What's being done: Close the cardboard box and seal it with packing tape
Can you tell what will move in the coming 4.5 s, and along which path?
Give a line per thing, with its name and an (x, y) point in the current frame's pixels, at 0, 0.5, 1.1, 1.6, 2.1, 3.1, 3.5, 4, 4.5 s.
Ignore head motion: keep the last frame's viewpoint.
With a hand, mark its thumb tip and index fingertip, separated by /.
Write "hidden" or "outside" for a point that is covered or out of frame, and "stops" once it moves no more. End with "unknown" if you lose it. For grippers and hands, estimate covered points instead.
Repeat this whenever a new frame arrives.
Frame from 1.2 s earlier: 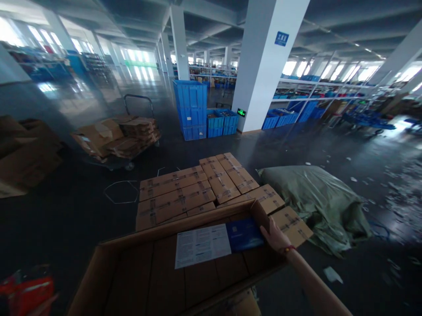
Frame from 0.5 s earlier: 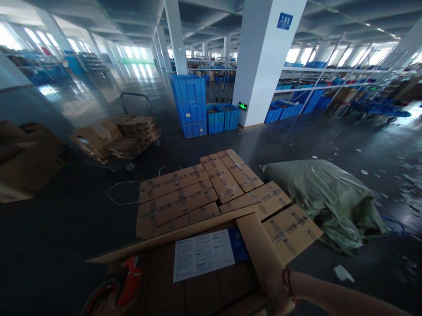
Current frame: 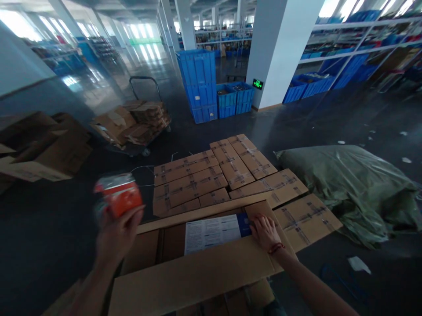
long cardboard box: (201, 255) (205, 258) (203, 257) (205, 254) (215, 251) (238, 236) (223, 241) (203, 249) (178, 258)
orange packing tape dispenser: hidden (186, 230) (174, 238) (218, 253) (233, 247) (259, 235) (155, 277) outside hidden
right hand: (254, 228)/(252, 222) (280, 228)/(286, 219) (245, 233)/(240, 221) (246, 234)/(241, 219) (251, 240)/(251, 248) (288, 231)/(286, 222) unknown

